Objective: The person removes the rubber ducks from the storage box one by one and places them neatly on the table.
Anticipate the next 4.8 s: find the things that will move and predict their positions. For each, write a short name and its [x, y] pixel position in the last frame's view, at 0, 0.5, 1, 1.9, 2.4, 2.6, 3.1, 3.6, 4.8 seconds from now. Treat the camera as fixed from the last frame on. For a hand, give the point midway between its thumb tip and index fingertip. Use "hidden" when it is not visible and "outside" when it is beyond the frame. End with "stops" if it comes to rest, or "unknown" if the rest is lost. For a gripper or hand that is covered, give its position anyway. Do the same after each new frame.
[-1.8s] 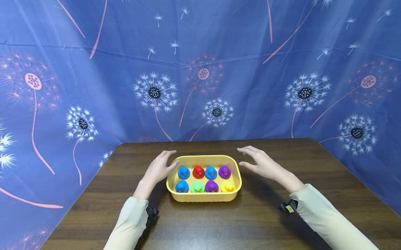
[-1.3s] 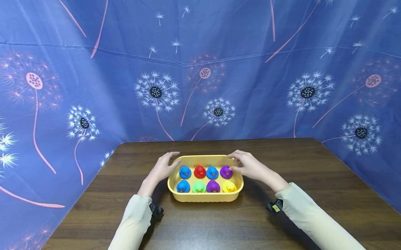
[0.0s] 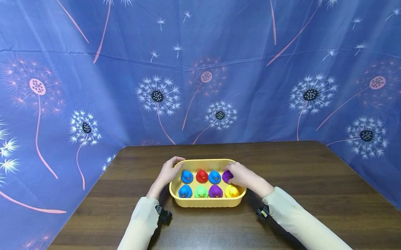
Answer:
purple rubber duck: [227, 176] [227, 176] [227, 175] [234, 165] [242, 163] [244, 163] [248, 166] [249, 171] [249, 177]
right hand: [230, 179] [230, 178] [229, 177] [237, 165] [246, 164] [248, 165] [253, 167] [254, 172] [253, 178]

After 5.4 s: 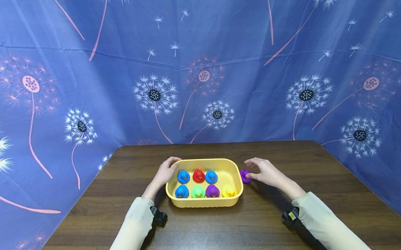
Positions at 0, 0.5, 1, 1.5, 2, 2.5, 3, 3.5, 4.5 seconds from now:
right hand: [251, 171] [245, 163] [235, 164] [227, 167] [221, 171] [215, 174] [214, 176] stops

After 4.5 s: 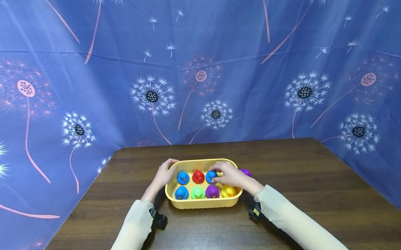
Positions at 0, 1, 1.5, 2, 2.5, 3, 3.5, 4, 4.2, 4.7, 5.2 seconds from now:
blue rubber duck: [212, 177] [214, 174] [217, 172] [225, 170] [231, 167] [235, 166] [239, 166] [244, 166] [246, 166] [250, 167] [254, 168]
right hand: [213, 178] [214, 175] [219, 174] [228, 170] [235, 168] [239, 167] [244, 167] [249, 166] [251, 167] [256, 168] [259, 169]

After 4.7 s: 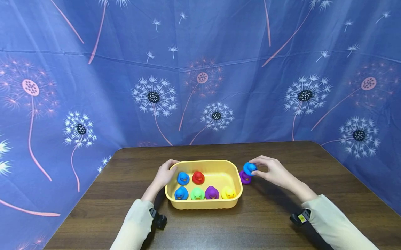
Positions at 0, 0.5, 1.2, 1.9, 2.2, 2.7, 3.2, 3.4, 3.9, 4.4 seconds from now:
blue rubber duck: [250, 169] [254, 170] [257, 173] stops
right hand: [256, 169] [259, 171] [263, 174] [263, 176] [263, 176] [265, 174] [262, 169] [260, 168] [250, 168] [238, 167]

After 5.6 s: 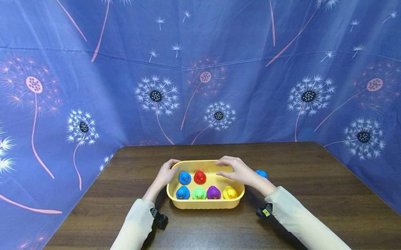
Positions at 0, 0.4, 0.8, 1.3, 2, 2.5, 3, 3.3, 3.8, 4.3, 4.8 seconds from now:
right hand: [220, 171] [214, 172] [210, 173] [205, 175] [201, 176] [201, 178] [203, 179] stops

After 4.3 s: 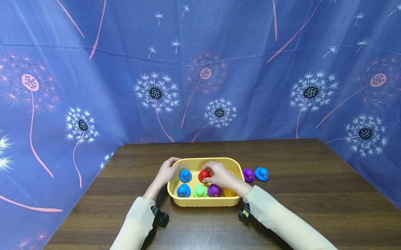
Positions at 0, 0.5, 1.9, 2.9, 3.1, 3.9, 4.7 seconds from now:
red rubber duck: [204, 176] [205, 176] [211, 172] [226, 169] [228, 167] [239, 164] [251, 164]
right hand: [206, 177] [205, 176] [213, 172] [229, 169] [232, 168] [244, 165] [257, 164]

